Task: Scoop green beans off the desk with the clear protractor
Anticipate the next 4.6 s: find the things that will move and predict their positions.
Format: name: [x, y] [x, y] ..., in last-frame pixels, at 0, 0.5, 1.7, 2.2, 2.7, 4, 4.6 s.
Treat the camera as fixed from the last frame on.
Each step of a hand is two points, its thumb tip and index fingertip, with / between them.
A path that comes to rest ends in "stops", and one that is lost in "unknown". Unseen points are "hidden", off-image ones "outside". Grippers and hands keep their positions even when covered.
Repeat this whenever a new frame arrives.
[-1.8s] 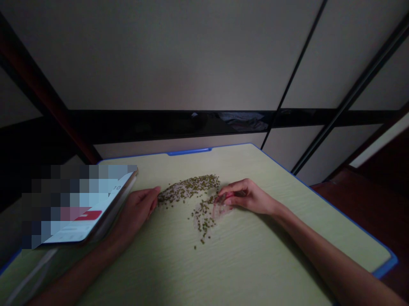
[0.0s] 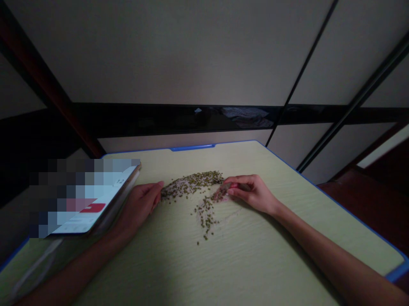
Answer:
clear pink protractor: [221, 193] [222, 194] [219, 198] [223, 202] [230, 210] [225, 194] [220, 201]
right hand: [227, 193]/[220, 186] [227, 194]/[219, 190] [224, 197]/[216, 194] [225, 199]/[219, 196] [232, 206]/[223, 202] [230, 193]/[223, 190] [223, 199]/[215, 195]

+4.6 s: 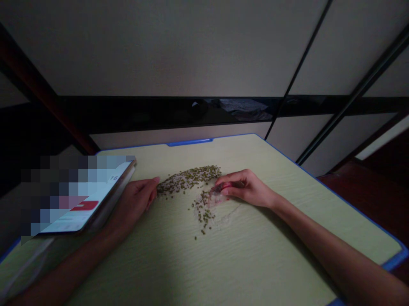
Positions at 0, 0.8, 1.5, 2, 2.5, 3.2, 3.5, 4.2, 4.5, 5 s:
clear pink protractor: [217, 196] [227, 207] [225, 196] [219, 193] [226, 201] [222, 193] [219, 196] [221, 195] [219, 198] [217, 200]
right hand: [220, 194]/[213, 190] [228, 203]/[219, 200] [227, 195]/[221, 191] [222, 192]/[216, 188] [228, 199]/[220, 196] [224, 193]/[217, 189] [222, 194]/[215, 190] [222, 194]/[216, 191] [221, 196]/[214, 193] [220, 198]/[212, 194]

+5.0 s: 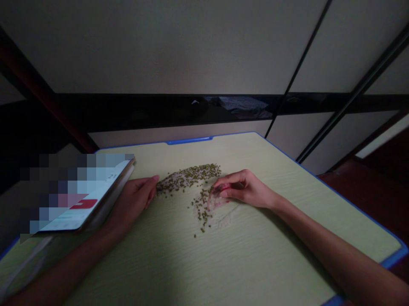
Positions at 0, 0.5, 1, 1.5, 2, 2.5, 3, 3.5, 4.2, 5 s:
clear pink protractor: [217, 198] [223, 204] [226, 207] [224, 199] [221, 194] [222, 203] [222, 198] [221, 193] [217, 191] [214, 196]
right hand: [220, 197]/[212, 192] [225, 200]/[215, 195] [227, 203]/[218, 201] [226, 196]/[218, 193] [223, 195]/[216, 190] [224, 201]/[215, 196] [223, 197]/[216, 192] [222, 193]/[215, 189] [220, 190]/[212, 185] [218, 195]/[211, 191]

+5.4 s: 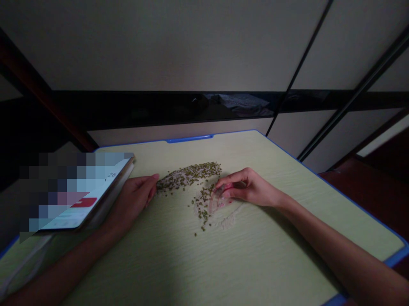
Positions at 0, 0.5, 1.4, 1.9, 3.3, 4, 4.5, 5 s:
clear pink protractor: [220, 199] [221, 202] [219, 199] [216, 199] [218, 203] [212, 211] [213, 213] [218, 219]
right hand: [222, 197]/[214, 193] [223, 199]/[214, 195] [221, 197]/[213, 193] [219, 198]/[210, 192] [220, 201]/[210, 196] [216, 207]/[204, 202] [215, 209]/[204, 206] [219, 216]/[209, 213]

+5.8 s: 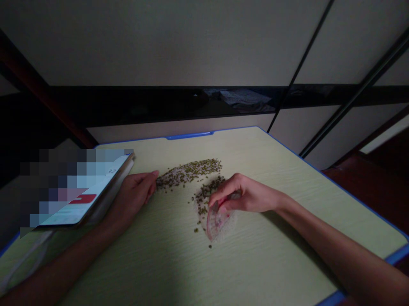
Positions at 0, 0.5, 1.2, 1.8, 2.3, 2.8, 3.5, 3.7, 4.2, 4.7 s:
clear pink protractor: [217, 220] [217, 226] [204, 230] [192, 227] [217, 205] [215, 202] [199, 211] [199, 211] [213, 212] [190, 219]
right hand: [218, 216]/[207, 214] [218, 221]/[205, 219] [206, 223]/[194, 225] [197, 221]/[184, 222] [219, 202]/[208, 199] [217, 200]/[207, 194] [204, 208]/[193, 203] [203, 209]/[194, 203] [215, 209]/[204, 205] [195, 214]/[185, 211]

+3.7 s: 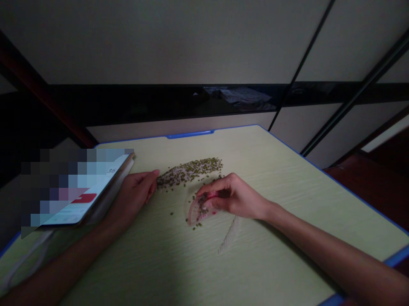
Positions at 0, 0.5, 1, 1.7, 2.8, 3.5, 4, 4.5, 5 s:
clear pink protractor: [199, 210] [214, 212] [190, 218] [218, 201] [217, 201] [215, 199] [210, 199] [207, 201] [207, 207]
right hand: [204, 208]/[194, 202] [216, 208]/[205, 205] [196, 214]/[186, 211] [221, 198]/[211, 192] [221, 197]/[210, 193] [218, 197]/[208, 191] [216, 198]/[205, 192] [213, 200]/[203, 195] [213, 204]/[201, 201]

